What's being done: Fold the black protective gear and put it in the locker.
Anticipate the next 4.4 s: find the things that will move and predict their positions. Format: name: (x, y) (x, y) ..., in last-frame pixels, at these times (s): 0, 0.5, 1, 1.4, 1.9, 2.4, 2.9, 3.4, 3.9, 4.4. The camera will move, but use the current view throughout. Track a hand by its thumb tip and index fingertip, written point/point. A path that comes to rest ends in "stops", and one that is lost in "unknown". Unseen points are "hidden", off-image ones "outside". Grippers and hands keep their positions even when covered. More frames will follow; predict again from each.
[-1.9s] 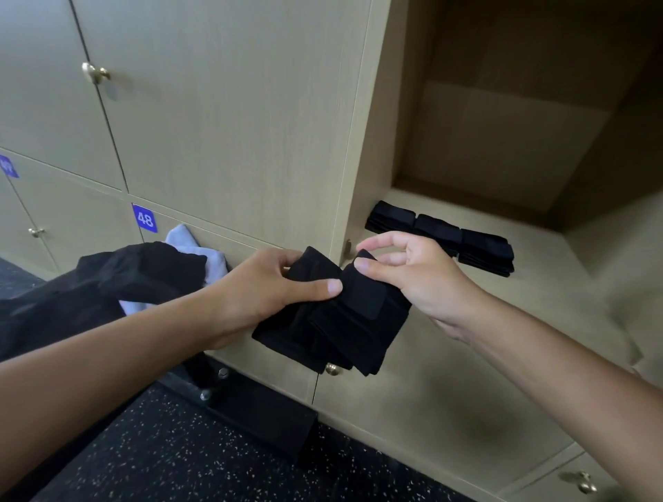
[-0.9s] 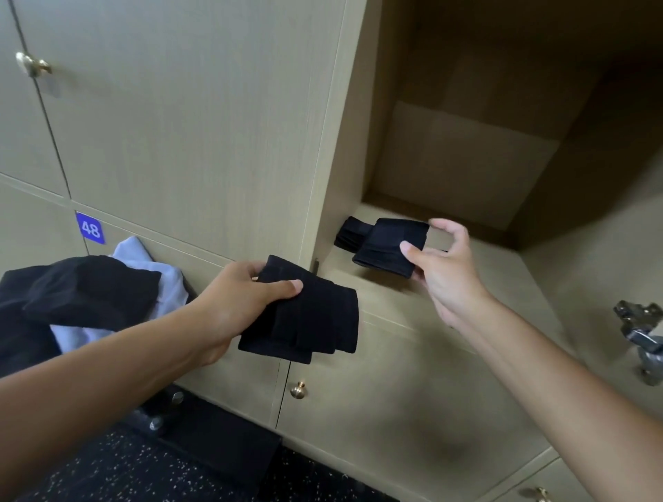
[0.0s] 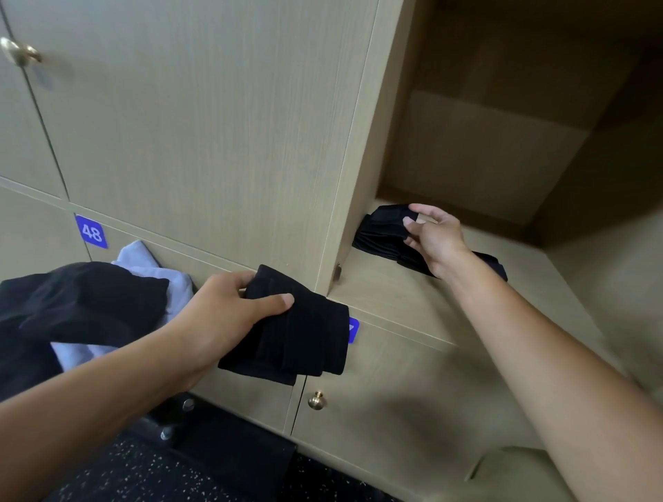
black wrist wrap: (313, 333) (310, 336) (318, 319) (333, 314) (315, 280) (315, 276) (349, 276) (461, 231) (448, 238) (433, 238)
black wrist wrap: (259, 333) (255, 335) (256, 322) (263, 311) (245, 321) (243, 307) (269, 301) (286, 315) (304, 328) (301, 330)
left hand: (294, 295)/(293, 292) (291, 297)/(290, 294) (288, 284)/(293, 284) (293, 276)/(301, 279) (256, 252)/(265, 293) (274, 276)/(279, 278) (294, 273)/(287, 258) (312, 297)/(301, 278) (326, 314)/(320, 292) (326, 316)/(320, 294)
right hand: (404, 224)/(406, 206) (395, 224)/(407, 219) (379, 219)/(380, 241) (341, 287)/(343, 287) (352, 263)/(346, 259) (347, 269)/(346, 232) (353, 285)/(383, 256) (485, 222)/(479, 216) (462, 241)/(461, 224) (447, 239)/(452, 226)

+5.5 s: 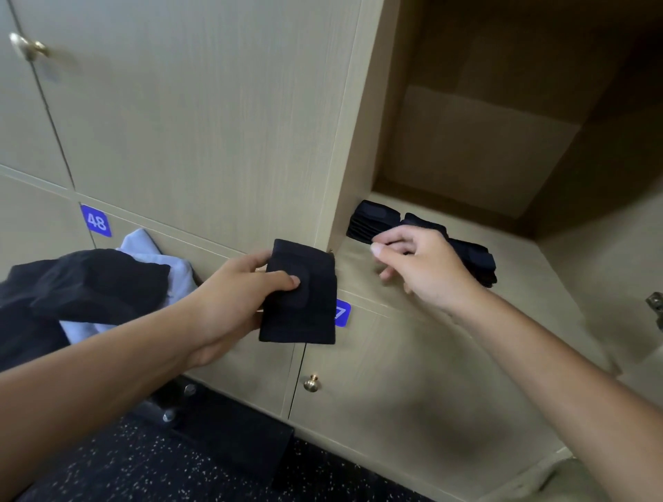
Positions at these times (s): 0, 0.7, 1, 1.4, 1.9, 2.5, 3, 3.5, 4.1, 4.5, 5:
black wrist wrap: (300, 292) (365, 272) (441, 242) (494, 244) (474, 244) (470, 250) stops
black protective sleeve: (104, 285) (104, 285) (104, 285) (104, 285) (104, 285) (104, 285) (104, 285) (104, 285) (119, 292) (106, 230) (204, 232)
left hand: (295, 282)/(311, 267) (302, 292)/(305, 290) (317, 333)/(314, 330) (322, 357)/(319, 349) (318, 361)/(315, 351) (309, 353)/(304, 343) (284, 328)/(281, 320) (169, 269)/(165, 262) (116, 313)/(108, 292) (101, 193)/(88, 205) (186, 199)/(186, 216)
right hand: (375, 243)/(372, 244) (379, 243)/(392, 231) (463, 224)/(459, 222) (505, 240)/(511, 227) (483, 247)/(487, 237) (469, 242)/(467, 241) (380, 259)/(382, 271) (280, 296)/(287, 301) (256, 298)/(261, 298) (263, 279)/(263, 282) (233, 268)/(239, 242)

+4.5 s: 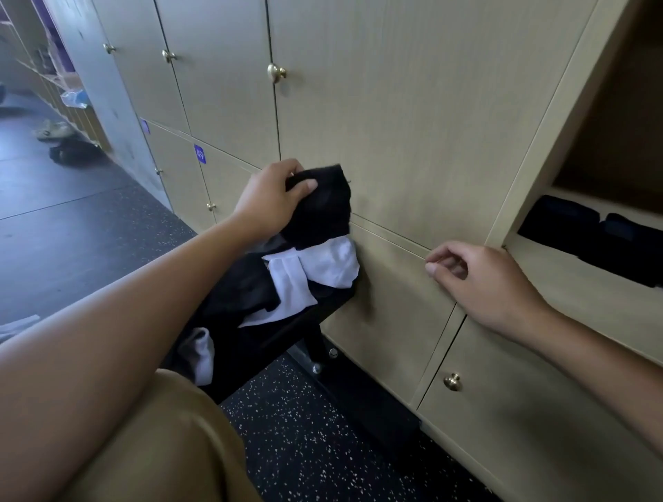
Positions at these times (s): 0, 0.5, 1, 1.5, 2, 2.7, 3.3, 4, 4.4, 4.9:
black protective sleeve: (314, 207) (398, 211) (419, 256) (438, 258) (433, 268) (456, 274) (567, 285) outside outside outside
left hand: (311, 179)/(302, 188) (378, 184)/(373, 199) (430, 223)/(403, 223) (445, 255)/(425, 248) (425, 232)/(413, 238) (438, 238)/(426, 238) (500, 242)/(489, 261) (538, 340)/(526, 341) (529, 356)/(524, 361) (535, 361)/(523, 362)
right hand: (428, 265)/(428, 267) (413, 248)/(413, 227) (435, 244)/(426, 232) (453, 238)/(439, 240) (449, 249)/(449, 241) (474, 235)/(447, 245) (542, 276)/(525, 258) outside outside outside

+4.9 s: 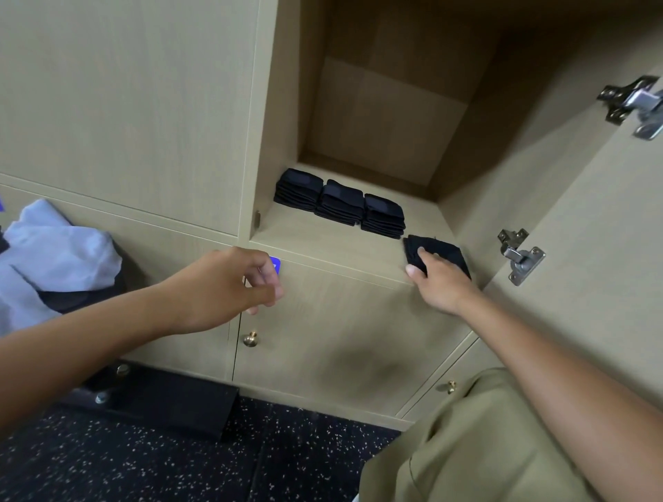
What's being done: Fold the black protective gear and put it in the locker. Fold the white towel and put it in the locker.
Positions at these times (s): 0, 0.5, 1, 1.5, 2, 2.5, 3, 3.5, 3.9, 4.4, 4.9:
black protective sleeve: (435, 256) (441, 248) (433, 233) (423, 228) (421, 233) stops
white cloth sleeve: (68, 257) (68, 257) (68, 257) (68, 257) (68, 257) (68, 257) (80, 260) (52, 226) (52, 172) (170, 252) (228, 269)
left hand: (282, 293)/(276, 297) (274, 298)/(268, 304) (269, 306)/(260, 308) (263, 300)/(254, 302) (227, 267)/(222, 270) (83, 228)/(70, 221) (59, 272)/(59, 271) (2, 193)/(5, 195) (4, 128)/outside (170, 210)/(160, 211) (227, 247)/(227, 244)
right hand: (408, 264)/(420, 248) (397, 250)/(421, 236) (392, 232)/(414, 221) (401, 227)/(419, 215) (342, 214)/(346, 220) (228, 254)/(230, 249) (202, 262)/(202, 252) (206, 256)/(203, 247) (198, 235)/(198, 217) (189, 217)/(205, 158) (247, 187)/(272, 213)

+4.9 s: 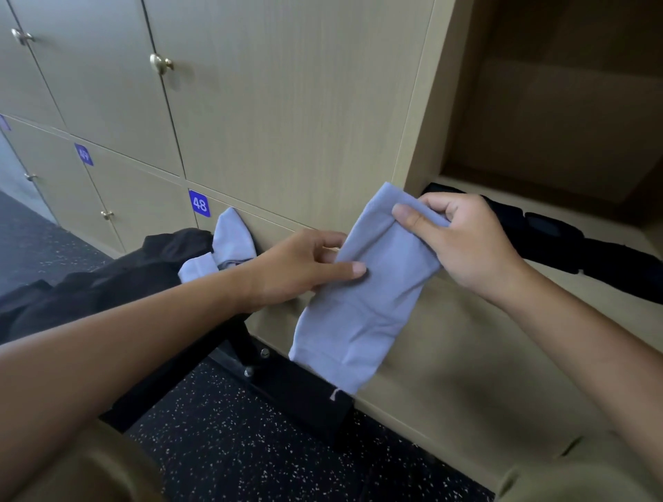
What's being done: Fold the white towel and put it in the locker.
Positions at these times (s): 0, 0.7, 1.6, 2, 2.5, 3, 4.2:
white cloth sleeve: (367, 288) (380, 292) (413, 275) (399, 271) (381, 295) (399, 281) (410, 279)
left hand: (367, 265)/(366, 261) (394, 309)/(379, 293) (368, 297)/(370, 305) (371, 262)/(374, 269) (364, 226)/(370, 270) (376, 252)/(361, 226) (370, 267)/(368, 278)
right hand: (394, 205)/(416, 233) (404, 271)/(413, 232) (478, 215)/(478, 228) (429, 253)/(433, 259) (380, 265)/(388, 269) (413, 266)/(430, 237) (438, 247)/(433, 247)

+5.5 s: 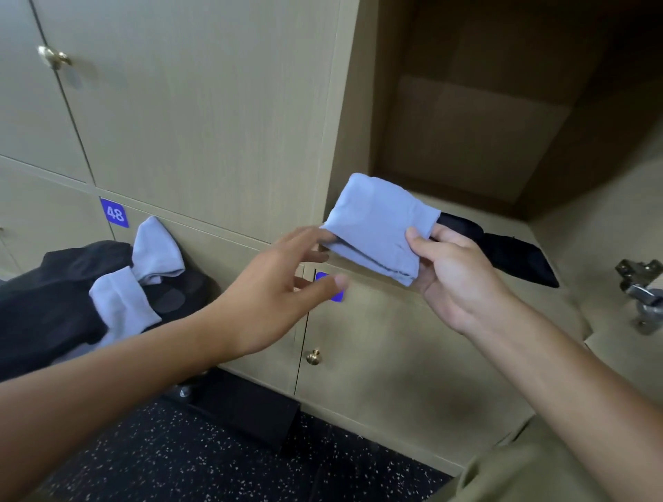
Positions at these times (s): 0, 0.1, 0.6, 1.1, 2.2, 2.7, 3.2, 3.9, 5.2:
white cloth sleeve: (379, 228) (377, 227) (350, 249) (365, 251) (483, 263) (491, 289) (514, 286) (490, 280) (431, 274)
left hand: (343, 271)/(346, 240) (328, 245)/(315, 235) (323, 261)/(327, 246) (336, 261)/(342, 237) (370, 301)/(374, 286) (365, 296)/(367, 286) (359, 297)/(362, 289) (339, 302)/(339, 300) (158, 280)/(147, 261)
right hand: (407, 232)/(396, 220) (403, 233)/(393, 221) (381, 238)/(378, 238) (386, 275)/(389, 251) (494, 264)/(491, 254) (435, 321)/(472, 278) (464, 314)/(484, 278) (436, 293)/(455, 262) (273, 267)/(276, 264)

